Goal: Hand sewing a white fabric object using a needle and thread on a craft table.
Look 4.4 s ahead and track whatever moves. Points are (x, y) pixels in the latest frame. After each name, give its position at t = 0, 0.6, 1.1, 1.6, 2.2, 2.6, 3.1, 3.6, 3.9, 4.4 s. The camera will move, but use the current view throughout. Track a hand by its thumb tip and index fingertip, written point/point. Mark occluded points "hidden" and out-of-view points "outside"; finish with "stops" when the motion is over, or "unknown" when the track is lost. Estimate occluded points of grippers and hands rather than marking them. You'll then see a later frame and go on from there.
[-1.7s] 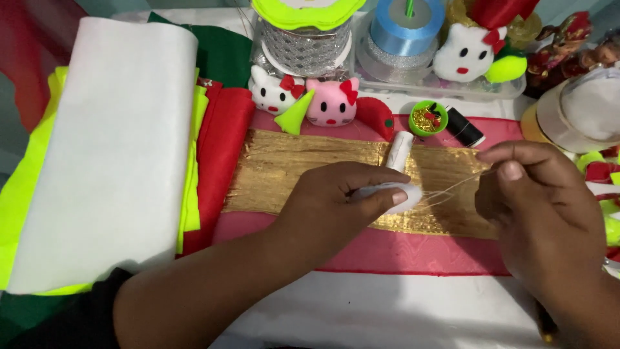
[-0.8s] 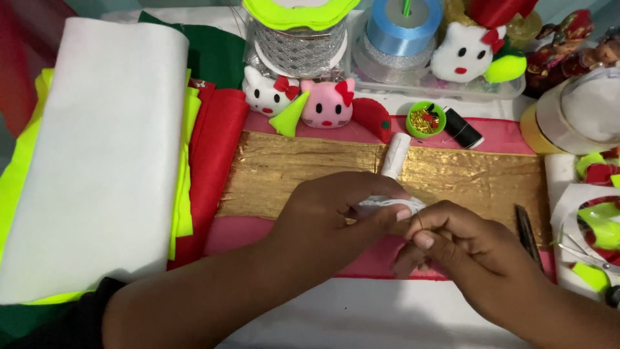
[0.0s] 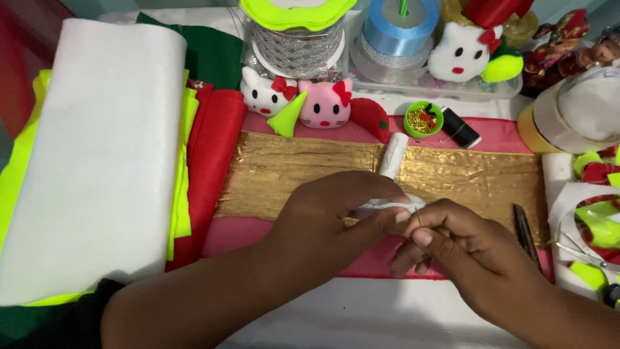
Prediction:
round white felt piece: (392, 204) (394, 206) (396, 206) (409, 207) (408, 203) (410, 205) (413, 205) (414, 202) (389, 192) (390, 204)
left hand: (400, 216)/(406, 202) (403, 217)/(407, 203) (404, 220)/(407, 203) (411, 224)/(414, 214) (406, 220)/(412, 201) (408, 221)/(416, 202) (402, 220)/(412, 218) (402, 220)/(411, 214) (393, 203)/(397, 187) (399, 211)/(403, 196)
right hand: (421, 234)/(402, 238) (417, 234)/(401, 239) (421, 236)/(407, 241) (426, 238)/(408, 241) (424, 239)/(409, 244) (426, 240)/(409, 242) (430, 244)/(412, 243) (428, 245)/(406, 240) (417, 261)/(419, 217) (416, 281)/(431, 228)

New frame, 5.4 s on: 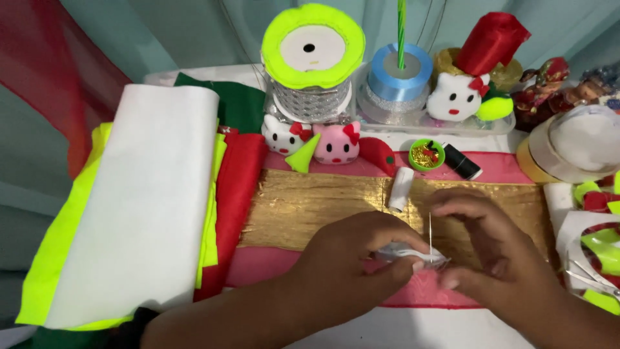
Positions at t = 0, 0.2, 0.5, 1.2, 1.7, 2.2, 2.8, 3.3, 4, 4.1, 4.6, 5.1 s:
round white felt piece: (409, 254) (404, 252) (404, 255) (416, 263) (403, 247) (386, 233) (396, 266) (387, 255) (381, 247) (380, 246) (378, 253) (380, 254)
sewing needle with white thread: (430, 236) (430, 234) (428, 246) hidden hidden (565, 166) (469, 225) (412, 260) (478, 216) (489, 200) (596, 139) (521, 192)
left hand: (413, 264)/(427, 250) (411, 263)/(427, 252) (411, 266)/(422, 255) (411, 284)/(431, 247) (399, 258)/(426, 238) (402, 244)/(404, 221) (424, 282)/(422, 258) (410, 265)/(402, 240) (408, 256)/(403, 223) (408, 256)/(405, 222) (404, 264)/(406, 225) (405, 263)/(408, 229)
right hand: (440, 278)/(437, 213) (437, 253)/(422, 232) (433, 257)/(427, 248) (450, 266)/(443, 256) (448, 248)/(443, 246) (605, 151)/(604, 153) (469, 225)/(468, 231) (408, 277)/(409, 283) (509, 211)/(489, 228) (528, 187)/(510, 197) outside/(619, 135) outside

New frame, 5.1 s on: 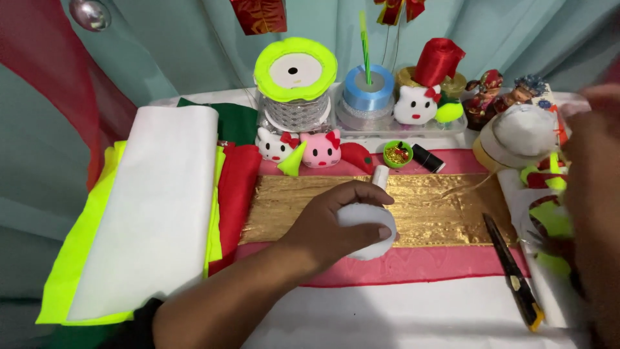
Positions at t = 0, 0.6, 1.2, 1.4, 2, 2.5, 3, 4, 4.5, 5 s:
round white felt piece: (366, 227) (385, 223) (380, 225) (385, 222) (395, 227) (397, 230) (396, 229) (389, 233) (388, 230) (384, 227)
sewing needle with white thread: (477, 172) (413, 230) (426, 223) (431, 220) (447, 210) (446, 211) (445, 212) (413, 229) (411, 225) (408, 222)
left hand: (387, 230)/(388, 206) (404, 239)/(395, 204) (396, 231)/(394, 221) (399, 235)/(400, 220) (400, 239)/(405, 224) (395, 242)/(408, 227) (401, 242)/(409, 223) (402, 235)/(394, 228) (401, 231)/(390, 225) (399, 226)/(389, 221)
right hand: (571, 108)/(576, 101) (417, 241)/(414, 237) (431, 230)/(413, 232) (449, 218)/(423, 221) (448, 225)/(421, 221) (445, 226)/(420, 225) (445, 231)/(418, 229) (425, 233)/(413, 236) (428, 232)/(413, 233) (421, 227)/(411, 229)

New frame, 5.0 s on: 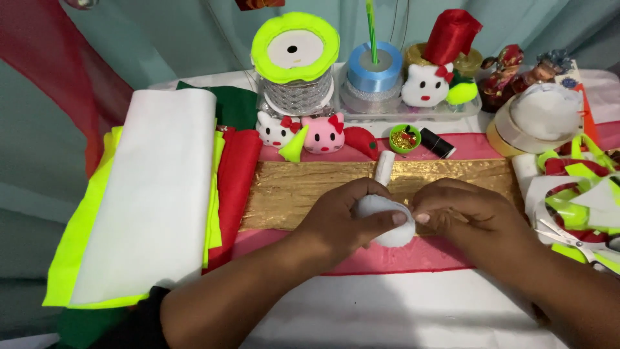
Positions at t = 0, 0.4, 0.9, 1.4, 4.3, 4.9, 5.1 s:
round white felt piece: (387, 217) (386, 218) (386, 217) (383, 217) (394, 208) (374, 200) (373, 198)
sewing needle with white thread: (412, 211) (413, 208) (412, 214) (406, 229) hidden (400, 217) (400, 220)
left hand: (402, 216)/(392, 210) (402, 215)/(391, 211) (401, 215)/(388, 214) (401, 217)/(390, 210) (390, 226)/(393, 202) (391, 210)/(388, 193) (389, 205)/(387, 189)
right hand: (426, 217)/(415, 219) (430, 214)/(415, 215) (425, 219)/(413, 212) (412, 248)/(393, 209) (502, 216)/(490, 195) (409, 231)/(398, 233) (407, 236)/(393, 232)

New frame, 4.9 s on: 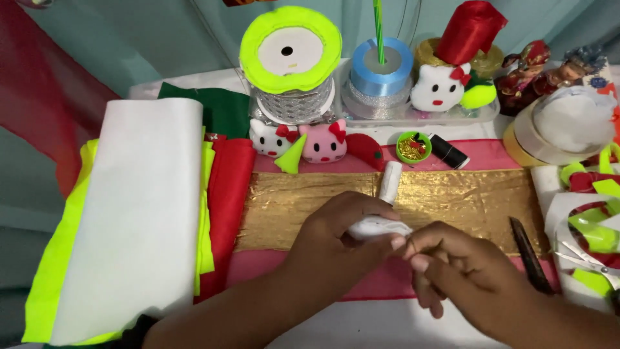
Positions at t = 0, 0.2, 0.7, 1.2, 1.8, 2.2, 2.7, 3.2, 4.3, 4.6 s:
round white felt piece: (380, 229) (379, 228) (381, 232) (385, 235) (387, 239) (398, 240) (384, 233) (397, 253) (376, 234) (382, 244)
sewing needle with white thread: (408, 243) (408, 246) (411, 243) (412, 245) (411, 245) (413, 247) (415, 252) (433, 232) (461, 208) (561, 106)
left hand: (399, 242)/(395, 221) (397, 238)/(395, 218) (400, 243)/(397, 224) (403, 245)/(400, 231) (404, 247)/(402, 233) (399, 247)/(406, 236) (400, 241)/(402, 224) (411, 267)/(420, 245) (394, 240)/(391, 213) (400, 251)/(397, 231)
right hand: (419, 261)/(406, 261) (416, 266)/(401, 259) (417, 262)/(398, 255) (418, 263)/(401, 258) (418, 261)/(401, 256) (420, 263)/(405, 262) (416, 282)/(403, 244) (418, 277)/(432, 240) (491, 222)/(472, 223) (579, 132)/(563, 121)

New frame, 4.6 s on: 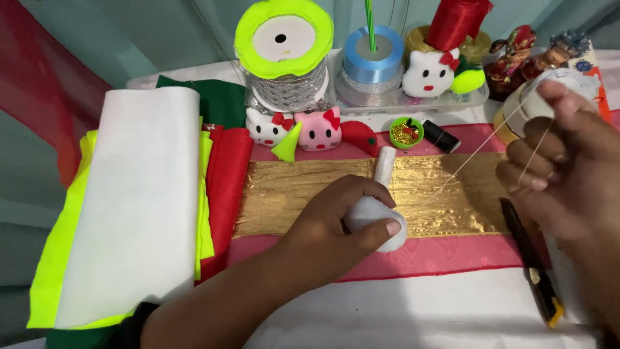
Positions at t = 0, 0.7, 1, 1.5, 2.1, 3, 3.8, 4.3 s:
round white felt piece: (376, 221) (380, 224) (386, 236) (386, 232) (387, 233) (388, 220) (394, 229) (398, 229)
sewing needle with white thread: (542, 82) (600, 81) (523, 145) (421, 230) hidden hidden hidden (424, 215)
left hand: (393, 226)/(390, 208) (399, 230)/(389, 214) (406, 241)/(400, 220) (407, 240)/(401, 215) (407, 245)/(400, 221) (398, 222)/(402, 208) (407, 245)/(412, 222) (411, 246)/(413, 224)
right hand: (560, 106)/(545, 97) (593, 95)/(582, 83) (471, 160)/(456, 158) (429, 234)/(420, 237) (434, 248)/(416, 226) (453, 198)/(429, 205) (438, 225)/(424, 218) (453, 225)/(428, 219)

